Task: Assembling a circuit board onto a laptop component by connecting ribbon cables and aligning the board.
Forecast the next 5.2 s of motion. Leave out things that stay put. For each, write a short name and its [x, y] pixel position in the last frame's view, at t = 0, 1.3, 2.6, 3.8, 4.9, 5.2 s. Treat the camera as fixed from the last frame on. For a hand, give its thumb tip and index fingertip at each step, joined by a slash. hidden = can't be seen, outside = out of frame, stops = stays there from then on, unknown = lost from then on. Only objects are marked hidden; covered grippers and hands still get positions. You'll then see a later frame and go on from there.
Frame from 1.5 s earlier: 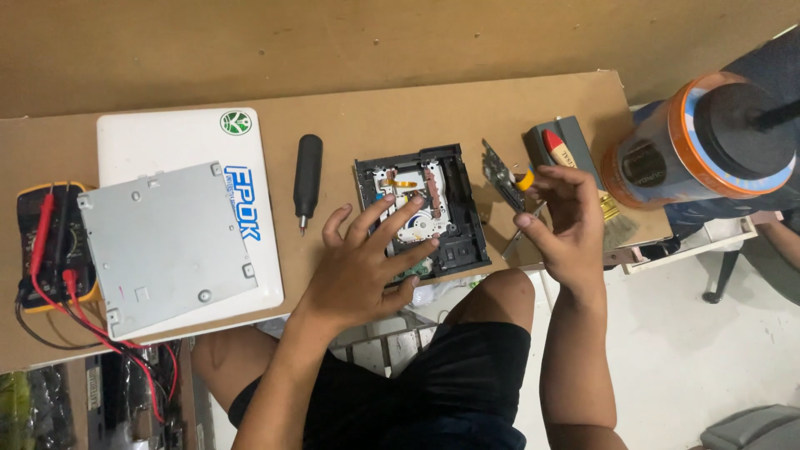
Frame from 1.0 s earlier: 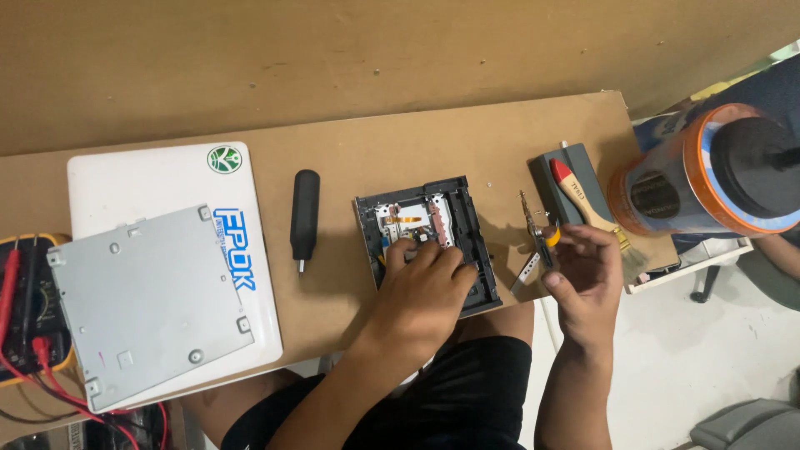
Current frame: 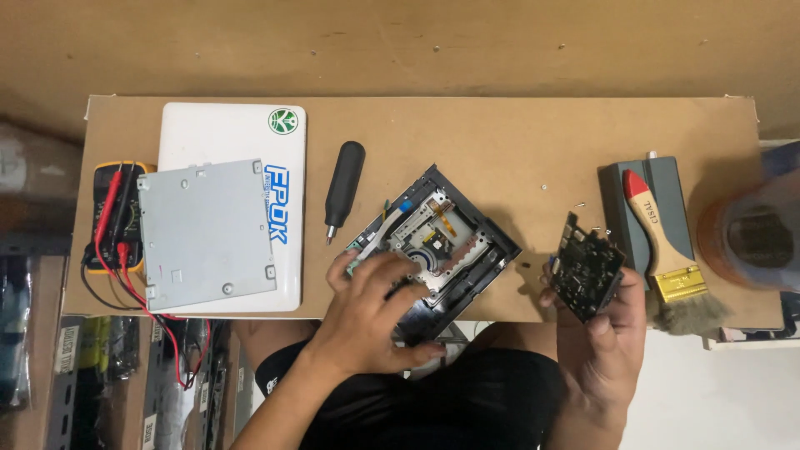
open black optical drive: [431, 250] [453, 238] [428, 242] [419, 245] [427, 240] [426, 239]
green circuit board: [586, 267] [539, 322] [546, 262] [457, 227] [460, 214] [494, 209]
left hand: [442, 351]/[424, 289] [413, 209]/[414, 165] [384, 211]/[405, 176] [420, 226]/[429, 198] [395, 239]/[394, 219] [392, 232]/[391, 217]
right hand: [599, 324]/[606, 270] [550, 363]/[599, 321] [558, 310]/[615, 259] [457, 272]/[515, 221] [499, 247]/[497, 184] [530, 245]/[545, 182]

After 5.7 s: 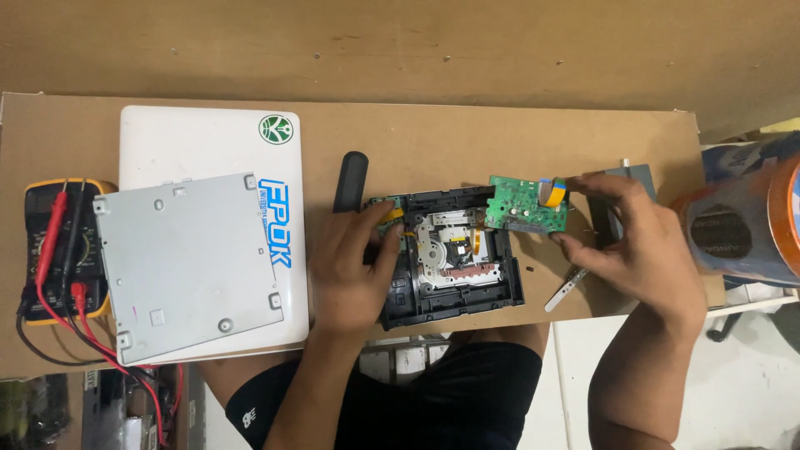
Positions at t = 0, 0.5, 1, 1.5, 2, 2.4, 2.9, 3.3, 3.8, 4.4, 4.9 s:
open black optical drive: [448, 256] [451, 255] [451, 257] [445, 258] [445, 257] [448, 260] [454, 262] [455, 261] [448, 266] [452, 285] [455, 295]
green circuit board: [528, 205] [560, 192] [539, 205] [460, 229] [454, 231] [454, 230] [461, 230] [460, 227] [486, 237] [526, 265] [503, 281]
left hand: [393, 225]/[389, 206] [401, 226]/[401, 215] [406, 225]/[394, 233] [396, 226]/[383, 238] [405, 239]/[406, 234] [425, 259]/[434, 225] [433, 263]/[429, 246] [431, 264]/[429, 245] [410, 262]/[419, 217] [430, 290]/[419, 233] [437, 267]/[464, 222]
right hand: [563, 238]/[591, 181] [585, 231]/[640, 180] [570, 237]/[606, 185] [501, 257]/[500, 206] [494, 254]/[489, 202] [494, 256]/[486, 200] [491, 257]/[503, 186] [489, 256]/[493, 186] [514, 271]/[536, 204] [531, 303]/[595, 269] [498, 317]/[557, 286]

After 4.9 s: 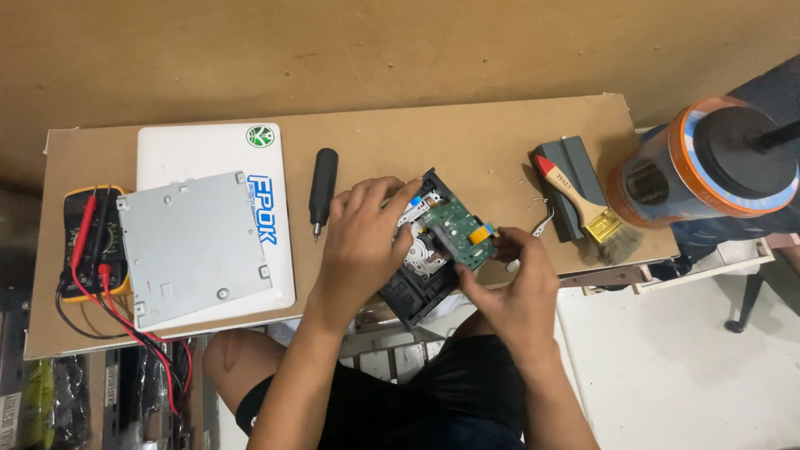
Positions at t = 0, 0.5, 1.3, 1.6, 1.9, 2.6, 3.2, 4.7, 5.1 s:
green circuit board: [459, 234] [440, 222] [434, 222] [436, 223] [434, 219] [438, 211] [447, 223] [413, 224] [416, 231]
left hand: [402, 228]/[418, 185] [390, 226]/[400, 211] [386, 224]/[402, 213] [386, 224]/[403, 213] [385, 224]/[399, 215] [385, 230]/[410, 204] [374, 223]/[395, 202] [377, 239]/[385, 231] [375, 239]/[383, 234]
right hand: [460, 267]/[504, 231] [433, 257]/[474, 220] [434, 267]/[473, 227] [435, 265]/[473, 226] [434, 262]/[474, 222] [446, 247]/[464, 226] [469, 244]/[471, 240] [423, 239]/[411, 211] [434, 250]/[410, 213]

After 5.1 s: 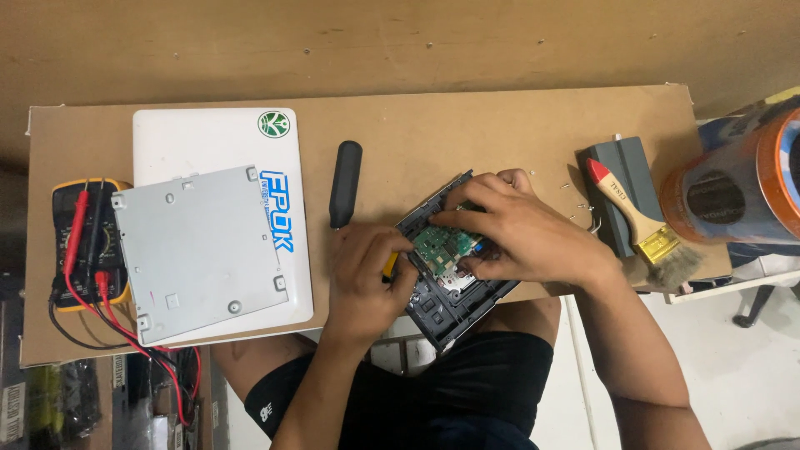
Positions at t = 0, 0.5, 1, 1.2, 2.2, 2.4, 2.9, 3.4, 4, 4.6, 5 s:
green circuit board: [446, 244] [447, 239] [453, 241] [466, 234] [479, 223] [474, 222] [476, 224] [473, 223] [471, 231] stops
left hand: [400, 253]/[412, 250] [409, 257]/[421, 251] [403, 244]/[409, 215] [403, 246]/[406, 214] [434, 229]/[431, 228] [434, 233]/[430, 233] [435, 247]/[439, 232] [436, 243]/[433, 236] [438, 250]/[439, 240] [437, 247]/[439, 248] [435, 250]/[440, 251]
right hand: [466, 266]/[441, 224] [465, 264]/[440, 224] [468, 267]/[443, 216] [476, 263]/[458, 208] [454, 240]/[500, 196] [448, 238]/[493, 195] [447, 243]/[499, 201] [485, 230]/[495, 198] [485, 238]/[498, 206] [479, 238]/[488, 205] [479, 238]/[487, 208]

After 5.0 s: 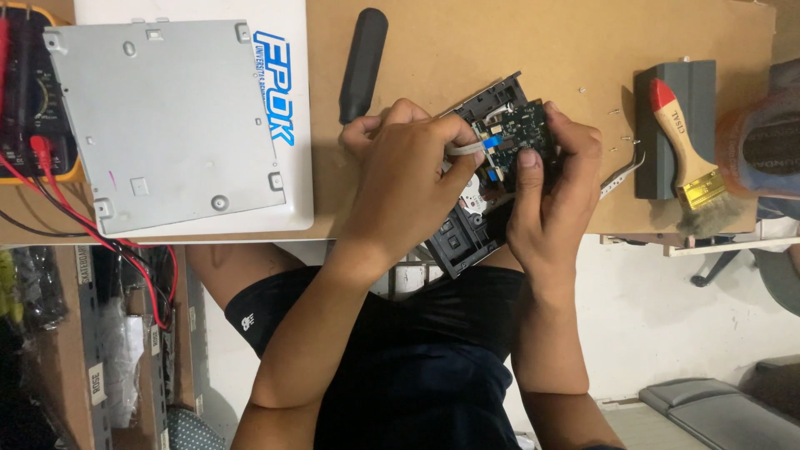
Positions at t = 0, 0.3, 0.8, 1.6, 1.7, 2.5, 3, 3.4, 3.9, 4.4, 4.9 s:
left hand: [474, 156]/[478, 159] [474, 152]/[476, 155] [475, 155]/[471, 116] [476, 140]/[471, 140] [470, 144]/[463, 148] [474, 151]/[473, 158] [476, 150]/[476, 157] [477, 148]/[478, 151] [477, 146]/[479, 147] [480, 142]/[476, 138] [496, 133]/[498, 120]
right hand: [533, 146]/[552, 108] [527, 149]/[550, 111] [533, 152]/[550, 116] [536, 145]/[554, 110] [537, 146]/[556, 110] [533, 149]/[555, 111] [535, 147]/[556, 110] [532, 148]/[555, 111] [531, 150]/[550, 113] [532, 146]/[553, 109] [489, 190]/[553, 118]

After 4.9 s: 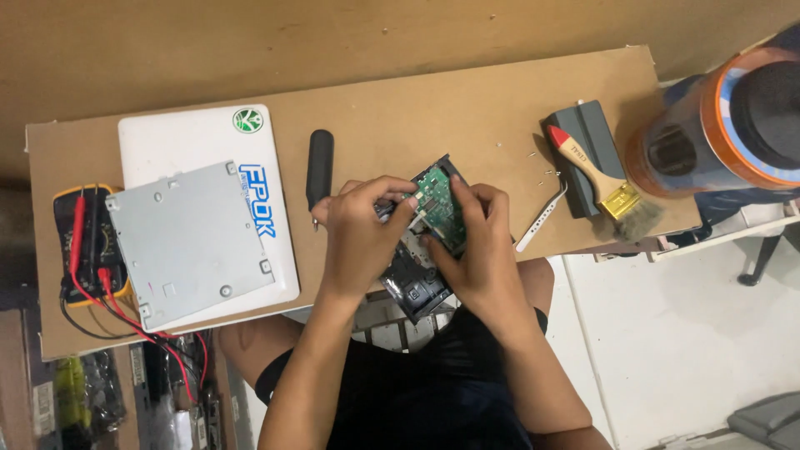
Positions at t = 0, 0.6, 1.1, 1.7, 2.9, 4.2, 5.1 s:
open black optical drive: [428, 239] [426, 229] [431, 227] [433, 226] [431, 222] stops
green circuit board: [440, 206] [431, 199] [431, 211] [424, 199] [416, 189] [431, 203] [424, 205]
left hand: [417, 200]/[417, 190] [402, 251]/[388, 206] [407, 229]/[414, 199] [403, 226]/[401, 205] [397, 224]/[395, 203] [399, 233]/[409, 201] [396, 238]/[403, 213]
right hand: [429, 242]/[457, 180] [435, 234]/[434, 184] [435, 244]/[442, 206] [427, 231]/[433, 198] [422, 221]/[425, 188] [435, 234]/[462, 204] [439, 244]/[448, 213]

